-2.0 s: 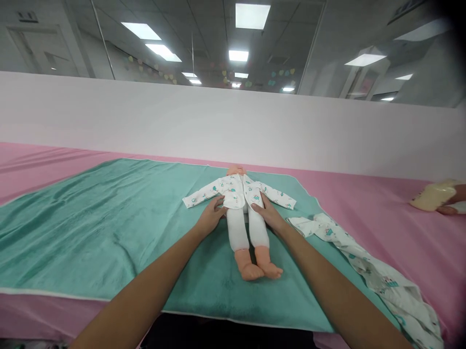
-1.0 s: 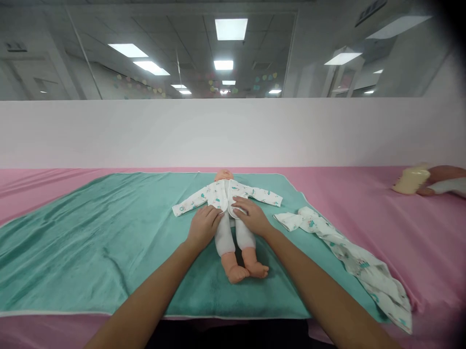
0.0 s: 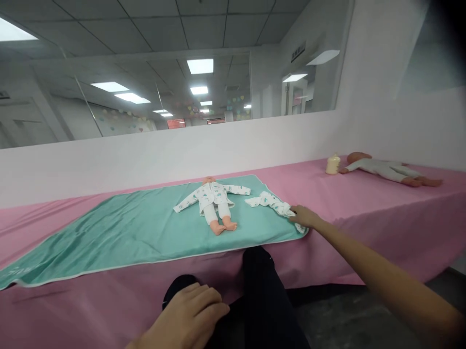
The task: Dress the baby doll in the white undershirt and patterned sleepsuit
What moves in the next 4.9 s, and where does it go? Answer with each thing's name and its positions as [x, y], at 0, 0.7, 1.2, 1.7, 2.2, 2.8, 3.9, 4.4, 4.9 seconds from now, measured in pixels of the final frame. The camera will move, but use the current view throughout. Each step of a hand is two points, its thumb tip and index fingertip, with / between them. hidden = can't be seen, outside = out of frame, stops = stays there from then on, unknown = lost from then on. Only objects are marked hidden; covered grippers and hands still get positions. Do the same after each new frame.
white patterned baby pants: [280, 207] outside outside outside outside [251, 331] outside [258, 327] [237, 272]
left hand: [218, 321]/[235, 317] outside/[227, 348] outside/[232, 342] [191, 307]/[189, 345] outside/[203, 317] [236, 293]/[235, 284] [256, 336]/[246, 338] [253, 335]/[262, 326] unknown

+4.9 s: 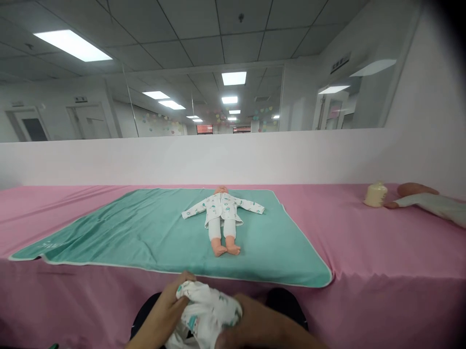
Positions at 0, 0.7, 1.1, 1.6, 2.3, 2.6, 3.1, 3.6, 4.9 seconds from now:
white patterned baby pants: [228, 313] [224, 249] [233, 250] [244, 241] [232, 237] [227, 237] [223, 232] [220, 226] [216, 237]

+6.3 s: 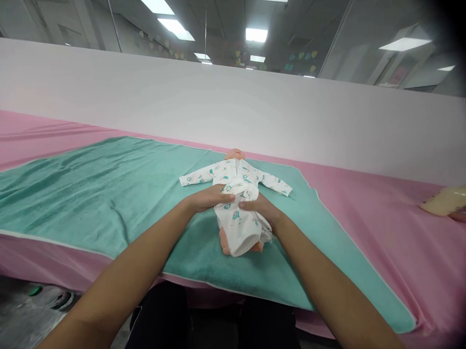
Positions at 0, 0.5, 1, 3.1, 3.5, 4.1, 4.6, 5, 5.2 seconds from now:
white patterned baby pants: [242, 221] [238, 213] [244, 215] [231, 252] [236, 244] [230, 230] [231, 220] [241, 223] [239, 221]
left hand: [239, 198]/[244, 196] [237, 183]/[243, 186] [239, 200]/[242, 185] [231, 254]/[227, 229] unknown
right hand: [239, 206]/[230, 191] [236, 210]/[229, 192] [242, 193]/[235, 186] unknown

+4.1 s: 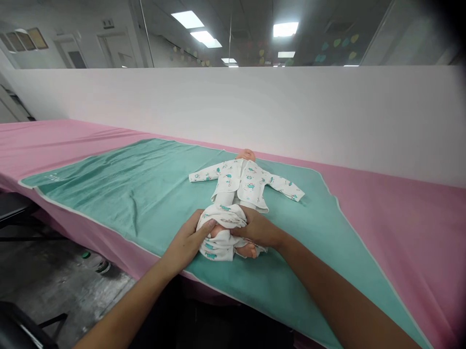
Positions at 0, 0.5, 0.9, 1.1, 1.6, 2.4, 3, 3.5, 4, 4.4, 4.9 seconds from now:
white patterned baby pants: [224, 228] [227, 218] [236, 222] [236, 220] [236, 220] [236, 222] [237, 218] [242, 214] [238, 211] stops
white patterned baby shirt: [242, 179] [242, 179] [242, 179] [241, 174] [239, 171] [230, 165] stops
left hand: [213, 219]/[217, 217] [208, 209]/[212, 206] [214, 211]/[223, 205] [221, 187]/[222, 195] [211, 170]/[213, 174] [228, 201]/[237, 192] [224, 190]/[225, 187] [224, 183]/[225, 177] [219, 175]/[224, 180] [225, 181]/[222, 184] [229, 169]/[228, 173]
right hand: [227, 232]/[222, 213] [229, 226]/[224, 209] [249, 204]/[249, 202] [250, 195]/[253, 198] [264, 187]/[265, 193] [249, 215]/[249, 211] [252, 218]/[258, 222] [255, 187]/[261, 193] [251, 182]/[253, 184] [252, 170]/[256, 175] [249, 173]/[251, 177]

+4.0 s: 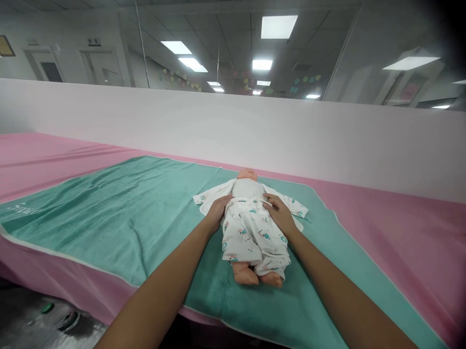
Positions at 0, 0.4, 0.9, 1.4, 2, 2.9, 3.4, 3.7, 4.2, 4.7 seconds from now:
white patterned baby pants: [253, 234] [253, 232] [251, 231] [250, 227] [249, 229] [255, 223] [254, 225] [252, 226] [253, 237] [254, 235]
left hand: [234, 198]/[237, 202] [240, 204]/[235, 206] [243, 191]/[241, 195] [244, 182]/[240, 186] [236, 208]/[232, 206] [241, 200]/[237, 201] [239, 199]/[233, 197] [236, 194]/[236, 192] [241, 195]/[238, 196] [235, 181]/[232, 184]
right hand: [267, 204]/[266, 205] [262, 190]/[264, 195] [260, 194]/[261, 197] [266, 190]/[273, 198] [266, 192]/[266, 194] [270, 202]/[267, 199] [267, 200]/[270, 200] [272, 202]/[270, 199] [257, 195]/[258, 195] [260, 191]/[263, 197]

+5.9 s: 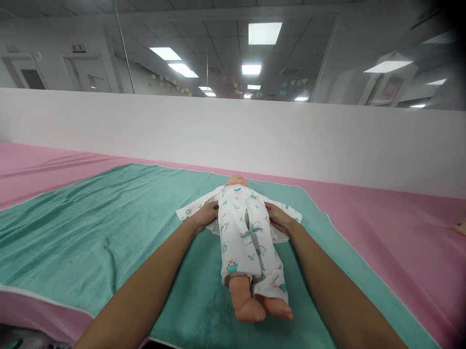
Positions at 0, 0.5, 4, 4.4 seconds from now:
left hand: [228, 218]/[232, 212] [233, 206]/[234, 198] [228, 205]/[228, 195] [227, 206]/[227, 200]
right hand: [261, 216]/[254, 206] [256, 203]/[251, 199] [258, 205]/[257, 203] [255, 191]/[253, 191]

